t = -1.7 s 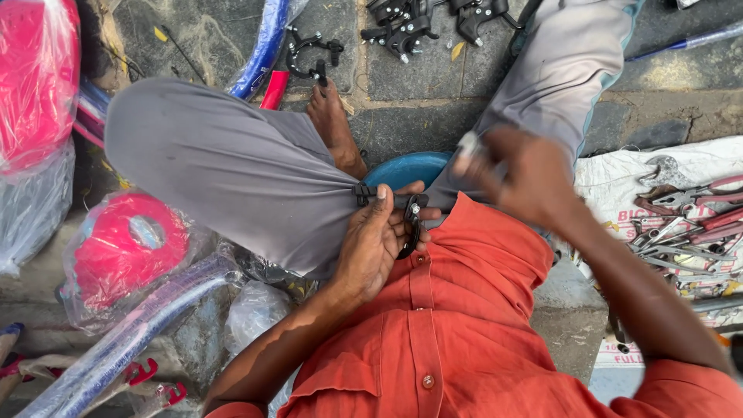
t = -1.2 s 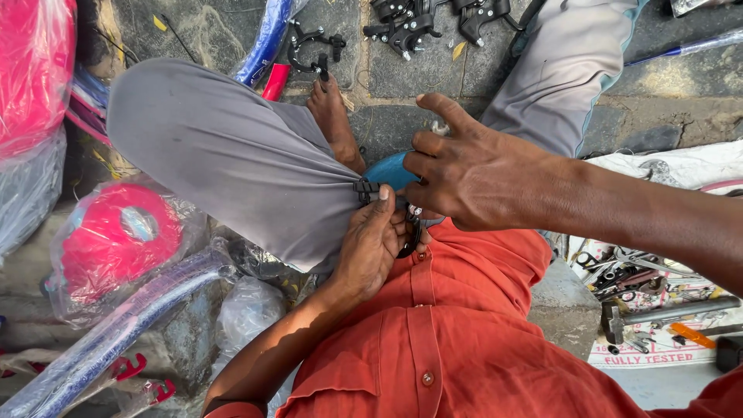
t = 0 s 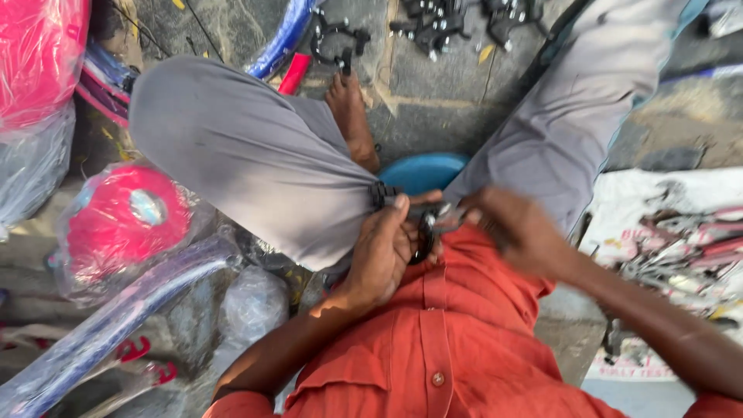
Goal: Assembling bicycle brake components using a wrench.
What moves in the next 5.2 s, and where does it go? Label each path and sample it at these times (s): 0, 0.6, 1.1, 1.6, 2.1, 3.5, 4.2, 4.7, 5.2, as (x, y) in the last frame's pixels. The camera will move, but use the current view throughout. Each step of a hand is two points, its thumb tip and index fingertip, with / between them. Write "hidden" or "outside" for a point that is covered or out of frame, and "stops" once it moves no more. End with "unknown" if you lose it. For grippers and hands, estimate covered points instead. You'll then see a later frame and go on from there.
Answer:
small silver wrench: (455, 216) (456, 211) (457, 205) (428, 213) (452, 198) hidden (512, 78) (501, 70) hidden
black brake caliper: (418, 216) (410, 227) (421, 223) (418, 217) (421, 219) (418, 224) (176, 247) (257, 155) hidden
black brake caliper: (338, 41) (338, 41) (338, 41) (338, 41) (338, 41) (338, 41) (338, 41) (338, 41) (310, 44)
left hand: (395, 197)/(433, 196) (395, 199)/(425, 219) (406, 192)/(443, 196) (402, 196)/(432, 215) (402, 193)/(436, 193) (413, 196)/(443, 227) (140, 317)/(203, 257) (249, 161)/(231, 140) (312, 66)/(312, 51)
right hand: (470, 212)/(467, 201) (454, 197)/(459, 188) (475, 186)/(474, 169) (476, 203)/(475, 195) (461, 200)/(464, 187) (455, 221)/(440, 196) (493, 146)/(517, 98) (498, 76)/(498, 90) (507, 95)/(517, 75)

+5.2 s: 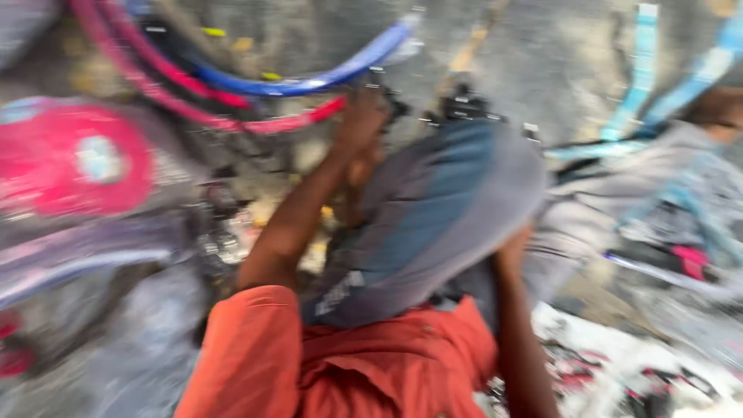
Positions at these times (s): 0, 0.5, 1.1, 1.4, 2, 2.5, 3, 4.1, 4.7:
small silver wrench: hidden hidden hidden hidden hidden hidden hidden (527, 290) (534, 272)
black brake caliper: (383, 102) (237, 206) hidden hidden hidden hidden hidden hidden hidden
black brake caliper: hidden (479, 117) (479, 117) (479, 117) (470, 130) (469, 150) (520, 232) (487, 251) (495, 264)
black brake lever: (510, 151) (510, 151) (510, 151) (517, 145) (518, 140) (510, 127) (522, 149) stops
black brake lever: hidden hidden (471, 160) (494, 178) (481, 198) stops
left hand: (375, 120)/(383, 109) (251, 223)/(236, 228) (302, 119)/(298, 113) (477, 150)/(467, 124) (463, 107)/(459, 105) (469, 142)/(469, 128) (493, 205)/(510, 208) (480, 302)/(498, 258) (483, 324)/(499, 275)
right hand: (515, 225)/(525, 213) (484, 121)/(488, 122) (490, 151)/(487, 161) (524, 178)/(518, 189) (532, 165)/(534, 168) (535, 149)/(536, 150) (549, 219)/(541, 219) (521, 276)/(523, 266) (511, 268)/(504, 274)

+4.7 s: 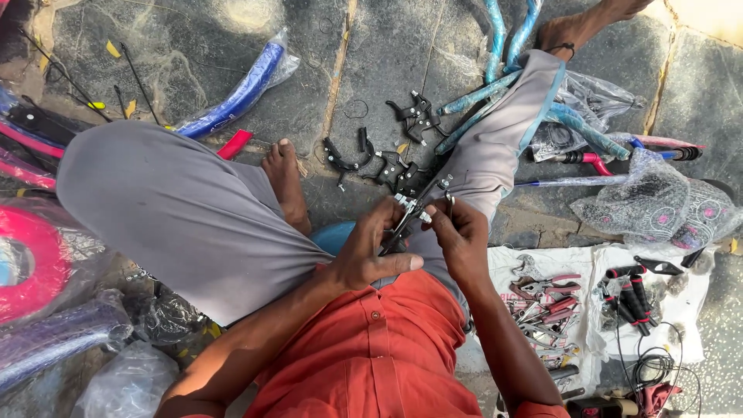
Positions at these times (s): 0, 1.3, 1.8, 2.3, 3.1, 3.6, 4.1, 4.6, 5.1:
small silver wrench: (450, 206) (479, 222) (480, 229) (479, 217) (478, 223) (474, 224) (480, 222) (492, 194) hidden
black brake caliper: (413, 209) (422, 223) (423, 225) (429, 231) (428, 233) (427, 233) (428, 234) (427, 232) (417, 211)
left hand: (416, 262)/(418, 215) (419, 269)/(415, 219) (422, 275)/(422, 223) (424, 279)/(426, 229) (425, 282)/(423, 226) (426, 279)/(422, 222) (423, 281)/(423, 222) (421, 278)/(418, 217) (419, 251)/(416, 208)
right hand: (430, 209)/(427, 218) (464, 210)/(452, 198) (465, 208)/(466, 201) (461, 206)/(472, 212) (461, 208)/(469, 214) (455, 206)/(465, 210) (457, 208)/(467, 213) (465, 185)/(466, 207) (481, 204)/(453, 198)

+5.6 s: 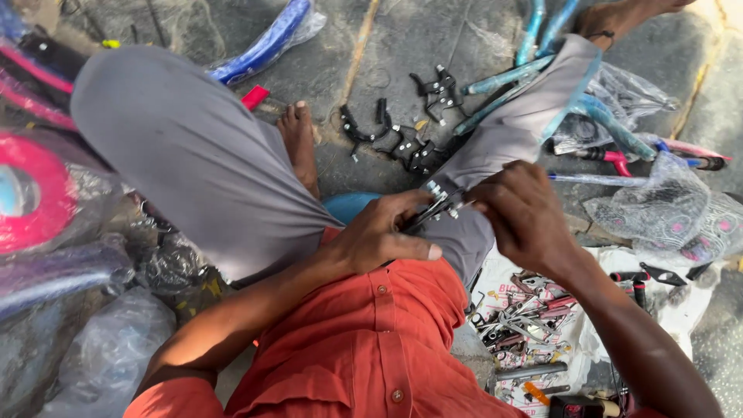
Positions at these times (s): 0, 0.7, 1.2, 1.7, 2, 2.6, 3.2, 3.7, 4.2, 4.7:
small silver wrench: hidden hidden (495, 195) (500, 193) (500, 175) (517, 168) (516, 180) (522, 183) (528, 185) (533, 186)
black brake caliper: (437, 203) (431, 202) (436, 208) (436, 216) (427, 208) (425, 212) (429, 215) (432, 220) stops
left hand: (429, 250)/(439, 214) (434, 247)/(432, 204) (437, 256)/(438, 213) (432, 262)/(438, 222) (431, 254)/(429, 213) (430, 257)/(431, 219) (437, 262)/(435, 213) (431, 264)/(433, 224) stops
right hand: (472, 210)/(470, 199) (480, 208)/(459, 190) (513, 191)/(480, 189) (488, 209)/(464, 205) (490, 198)/(457, 190) (484, 204)/(455, 198) (480, 212)/(460, 198) (486, 214)/(466, 202) (469, 213)/(465, 209) (481, 224)/(460, 207)

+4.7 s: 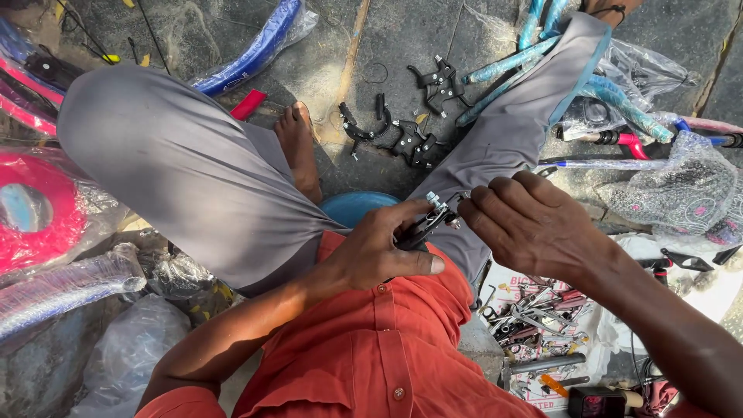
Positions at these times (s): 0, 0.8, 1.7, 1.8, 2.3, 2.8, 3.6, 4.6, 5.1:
small silver wrench: (540, 175) (467, 190) (472, 215) (473, 218) hidden hidden (482, 216) (525, 190) (546, 178)
black brake caliper: (434, 216) (428, 213) (440, 226) (438, 223) (445, 224) (440, 231) (437, 222) (442, 223) (436, 223)
left hand: (434, 266)/(440, 222) (433, 266)/(434, 222) (438, 280)/(450, 210) (432, 283)/(444, 212) (438, 279)/(454, 213) (440, 277)/(447, 229) (436, 279)/(450, 228) (440, 278)/(449, 240) (438, 273)/(449, 240)
right hand: (486, 216)/(464, 199) (475, 212)/(457, 199) (482, 224)/(474, 214) (484, 220)/(476, 206) (478, 222)/(471, 216) (494, 233)/(467, 216) (520, 214)/(493, 199) (493, 225)/(471, 213) (492, 221)/(474, 213)

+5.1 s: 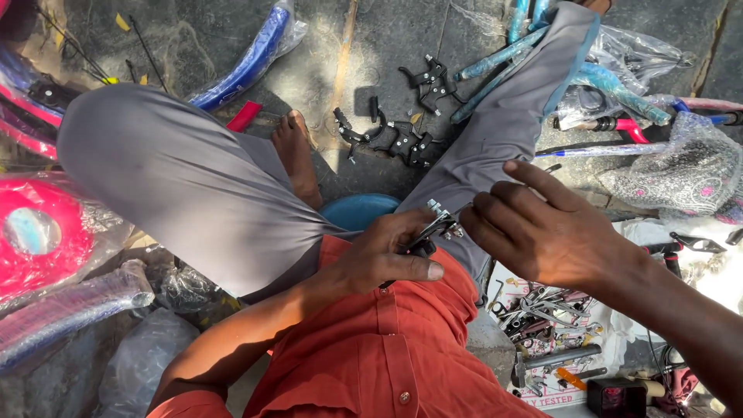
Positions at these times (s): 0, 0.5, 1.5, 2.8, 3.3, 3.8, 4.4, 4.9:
small silver wrench: (546, 172) hidden hidden hidden (474, 216) (479, 206) (524, 192) hidden
black brake caliper: (437, 223) (439, 224) (430, 193) (401, 196) (436, 212) (429, 204) (431, 218) (413, 205)
left hand: (440, 273)/(451, 239) (438, 281)/(445, 242) (443, 252)/(434, 170) (430, 247)/(418, 158) (435, 259)/(443, 217) (429, 237)/(445, 204) (441, 254)/(444, 234) (418, 238)/(425, 219)
right hand: (493, 218)/(474, 211) (486, 219)/(475, 211) (443, 216)/(440, 215) (620, 281)/(611, 313) (441, 227)/(469, 205) (487, 214)/(486, 200) (483, 217)/(470, 201) (493, 229)/(493, 211)

